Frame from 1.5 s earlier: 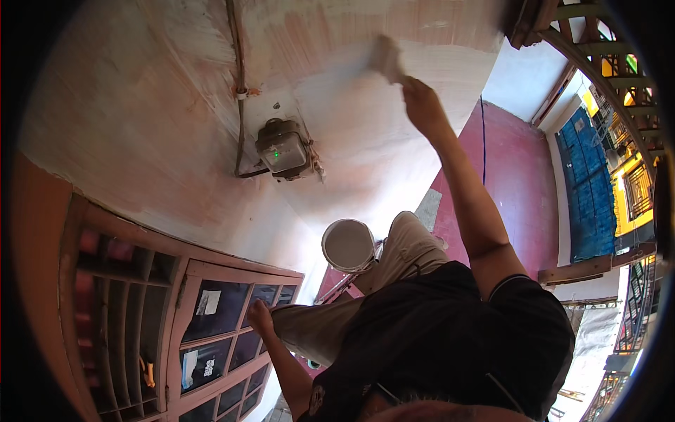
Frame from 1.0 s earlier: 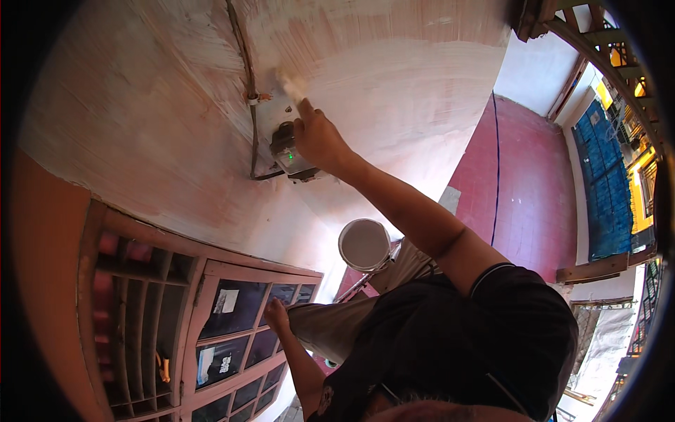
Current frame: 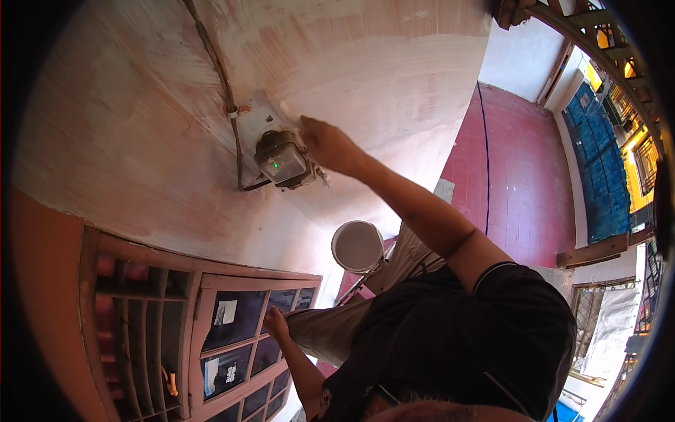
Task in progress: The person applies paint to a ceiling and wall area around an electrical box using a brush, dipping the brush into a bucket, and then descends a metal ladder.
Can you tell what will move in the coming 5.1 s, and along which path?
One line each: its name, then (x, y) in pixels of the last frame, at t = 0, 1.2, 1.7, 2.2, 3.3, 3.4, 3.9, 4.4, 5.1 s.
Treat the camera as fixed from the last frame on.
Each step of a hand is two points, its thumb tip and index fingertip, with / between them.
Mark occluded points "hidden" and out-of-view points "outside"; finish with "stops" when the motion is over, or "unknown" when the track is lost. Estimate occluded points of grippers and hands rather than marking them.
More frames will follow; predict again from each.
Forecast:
paint-covered flat paintbrush: (294, 117) (384, 93) (501, 75) (385, 59) (363, 247) (361, 249) (352, 247) (355, 241) (362, 226)
right hand: (303, 130)/(302, 120) (400, 108)/(399, 103) (504, 82)/(501, 84) (395, 87)/(399, 75) (357, 242)/(359, 241) (360, 246)/(361, 243) (347, 249)/(352, 250) (356, 237)/(361, 238) (384, 206)/(378, 214)

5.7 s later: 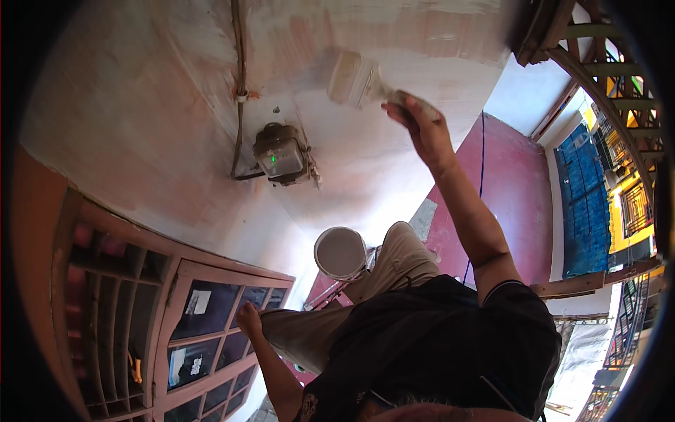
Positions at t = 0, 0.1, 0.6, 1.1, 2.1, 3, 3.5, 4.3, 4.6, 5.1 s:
paint-covered flat paintbrush: (369, 85) (388, 57) (473, 48) (361, 35) (347, 23) (334, 64) (471, 72) (332, 187) (347, 244) (339, 248)
right hand: (412, 97)/(398, 92) (430, 73)/(417, 67) (495, 63)/(493, 56) (361, 60)/(368, 45) (358, 45)/(366, 33) (350, 86)/(355, 70) (478, 85)/(482, 80) (347, 175)/(344, 171) (343, 236)/(352, 239) (337, 245)/(339, 247)

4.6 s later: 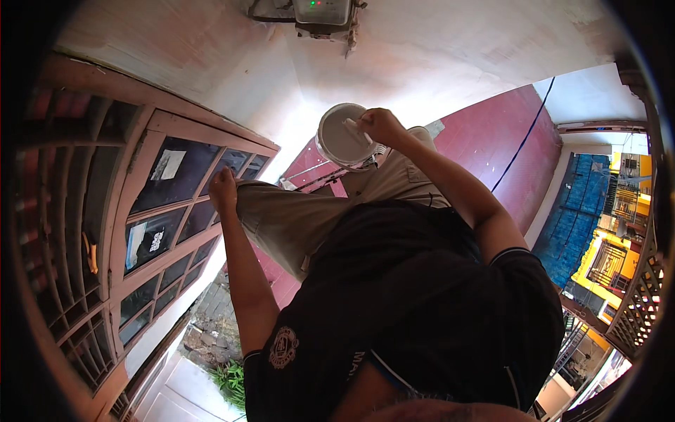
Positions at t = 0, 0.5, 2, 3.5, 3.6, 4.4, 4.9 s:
paint-covered flat paintbrush: (358, 129) (342, 130) (368, 85) hidden hidden hidden outside
right hand: (356, 118)/(365, 124) (341, 126)/(342, 129) (410, 82)/(397, 82) unknown

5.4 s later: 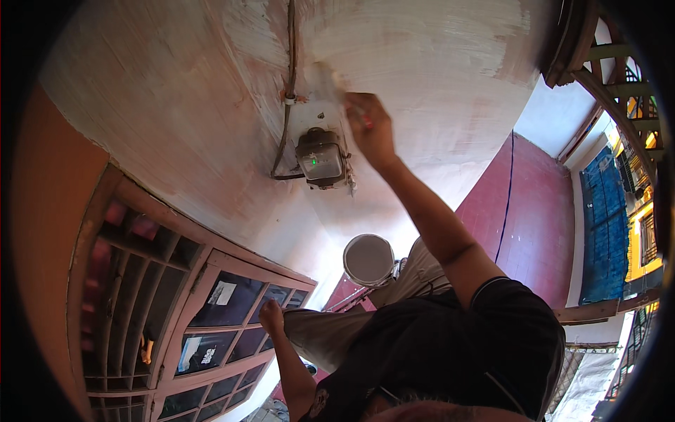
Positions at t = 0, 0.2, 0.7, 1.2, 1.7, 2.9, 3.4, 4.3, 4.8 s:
paint-covered flat paintbrush: (334, 88) (400, 88) (348, 95) (452, 60) (406, 54) (543, 92) (539, 89) stops
right hand: (350, 105)/(352, 94) (406, 106)/(410, 96) (364, 115)/(366, 103) (453, 81)/(458, 73) (422, 71)/(425, 61) (539, 107)/(543, 103) (528, 99)/(536, 96) stops

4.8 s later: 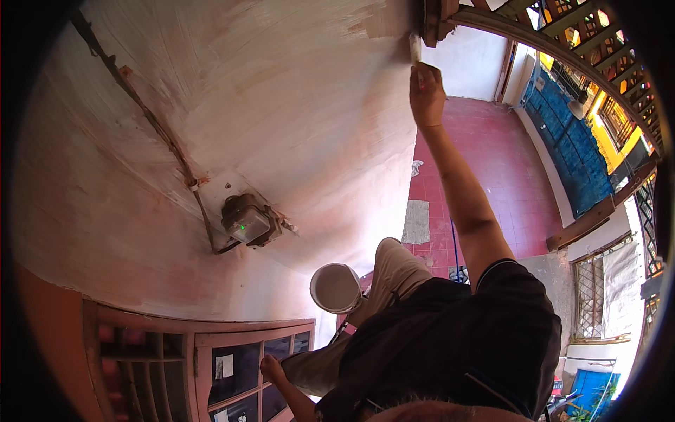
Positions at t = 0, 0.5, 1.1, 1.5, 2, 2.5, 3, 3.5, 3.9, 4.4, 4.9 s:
paint-covered flat paintbrush: (416, 53) (286, 183) (330, 285) (330, 286) (337, 280) (334, 265) (389, 84) (411, 29) (371, 36) (367, 31) (373, 30)
right hand: (411, 68)/(416, 61) (302, 186)/(299, 179) (326, 285)/(335, 282) (329, 285)/(332, 284) (335, 268)/(338, 269) (345, 242)/(341, 249) (408, 97)/(408, 90) (413, 37)/(418, 33) (377, 51)/(381, 44) (368, 50)/(373, 42) (377, 47)/(381, 40)

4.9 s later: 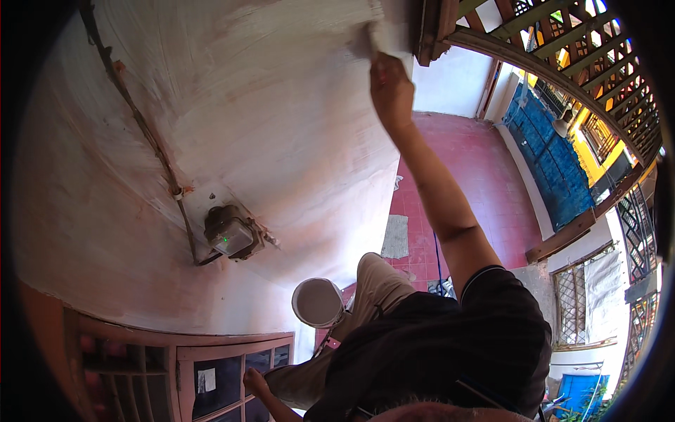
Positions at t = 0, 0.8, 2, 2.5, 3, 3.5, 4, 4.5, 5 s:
paint-covered flat paintbrush: (373, 43) (378, 29) outside outside (409, 4) (187, 124) (375, 48) (197, 146) (403, 91)
right hand: (376, 61)/(380, 53) (389, 37)/(393, 32) (413, 4)/(416, 1) (402, 8)/(405, 7) (401, 14)/(404, 10) (197, 143)/(199, 131) (387, 55)/(388, 48) (213, 168)/(213, 152) (411, 99)/(412, 93)

